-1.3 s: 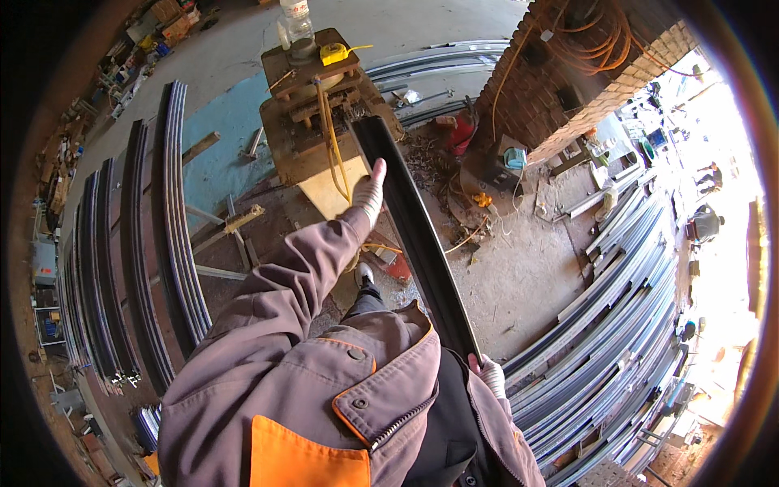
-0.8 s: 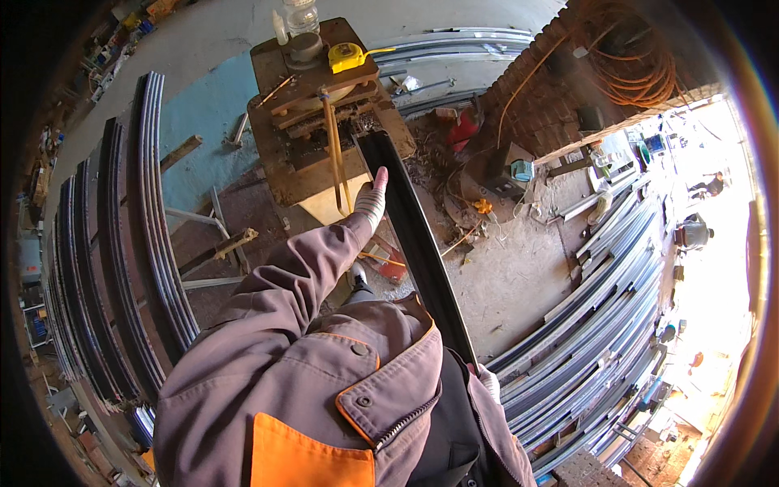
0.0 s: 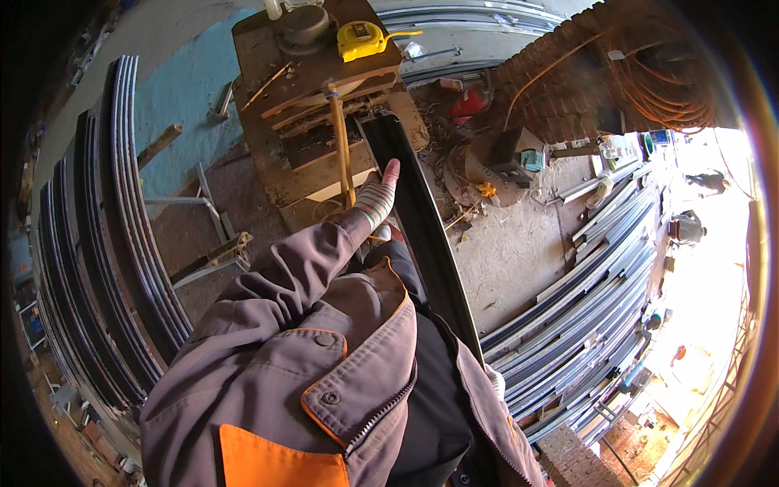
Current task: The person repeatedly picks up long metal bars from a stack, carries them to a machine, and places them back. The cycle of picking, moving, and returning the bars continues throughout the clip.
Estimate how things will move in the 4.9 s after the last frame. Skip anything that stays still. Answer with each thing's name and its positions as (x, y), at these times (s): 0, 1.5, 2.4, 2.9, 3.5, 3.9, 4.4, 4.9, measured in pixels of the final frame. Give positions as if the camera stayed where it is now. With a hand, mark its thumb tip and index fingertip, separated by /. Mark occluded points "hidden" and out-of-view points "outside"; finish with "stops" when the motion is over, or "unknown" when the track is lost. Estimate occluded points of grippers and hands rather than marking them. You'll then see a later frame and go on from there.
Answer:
long black metal bar: (430, 241) (407, 225) (551, 246) (438, 322) (178, 429) (142, 367) (128, 312) (129, 297)
left hand: (394, 161)/(379, 178) (388, 156)/(368, 162) (514, 340)/(507, 293) (351, 390)/(312, 373) (278, 464)/(249, 468) (241, 444)/(213, 440) (212, 388)/(189, 383) (196, 346)/(173, 342)
right hand: (478, 366)/(474, 370) (428, 291)/(430, 292) (513, 295)/(502, 281) (479, 323)/(435, 279) (178, 352)/(169, 339) (170, 326)/(162, 312) (140, 338)/(138, 320) (237, 246)/(235, 232)

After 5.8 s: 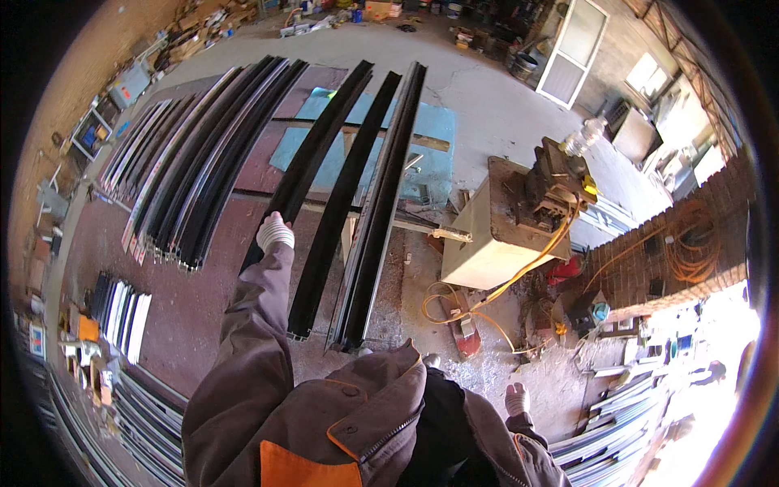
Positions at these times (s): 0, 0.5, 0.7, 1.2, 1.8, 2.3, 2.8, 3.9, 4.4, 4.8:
long black metal bar: (304, 164) (300, 145) (296, 150) (434, 243) (540, 480) (490, 476) outside (490, 453) (556, 356) (551, 324)
left hand: (287, 224)/(276, 221) (264, 218)/(248, 219) (251, 245)/(233, 244) (310, 365)/(281, 375) (499, 470)/(507, 462) (482, 461)/(497, 454) (404, 384)/(403, 372) (479, 360)/(477, 352) (561, 290)/(547, 294) (557, 255)/(542, 256)
right hand: (508, 387)/(514, 385) (478, 412)/(484, 410) (476, 406)/(483, 403) (527, 403)/(538, 389) outside/(561, 480) outside outside (481, 479)/(467, 486) (528, 437)/(516, 430) (530, 408)/(516, 410)

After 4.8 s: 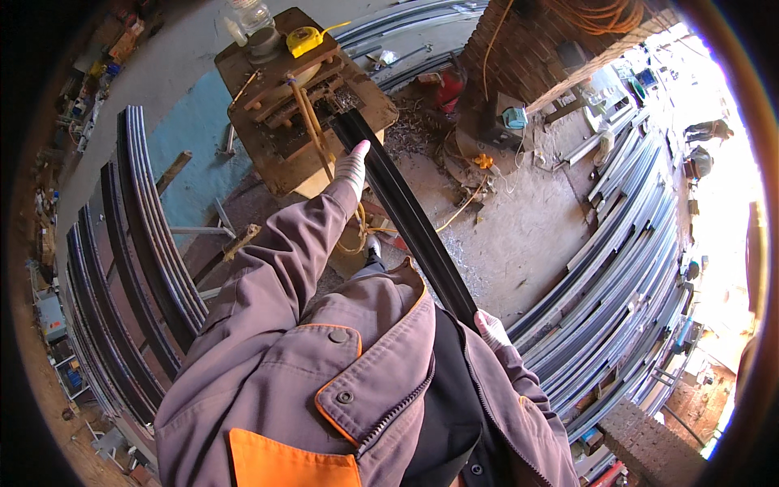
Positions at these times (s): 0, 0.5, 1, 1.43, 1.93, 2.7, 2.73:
long black metal bar: (416, 231) (411, 217) (407, 207) (408, 209) (408, 210) (400, 237) (401, 239)
left hand: (366, 138)/(361, 145) (363, 139)/(352, 152) (365, 147)/(346, 163) (359, 148)/(345, 157) (364, 151)/(344, 164) (335, 134)/(321, 152) (337, 136)/(322, 154)
right hand: (475, 315)/(467, 318) (481, 314)/(485, 328) (483, 309)/(490, 324) (486, 312)/(487, 326) (482, 310)/(487, 324) (429, 269)/(424, 272) (431, 271)/(427, 275)

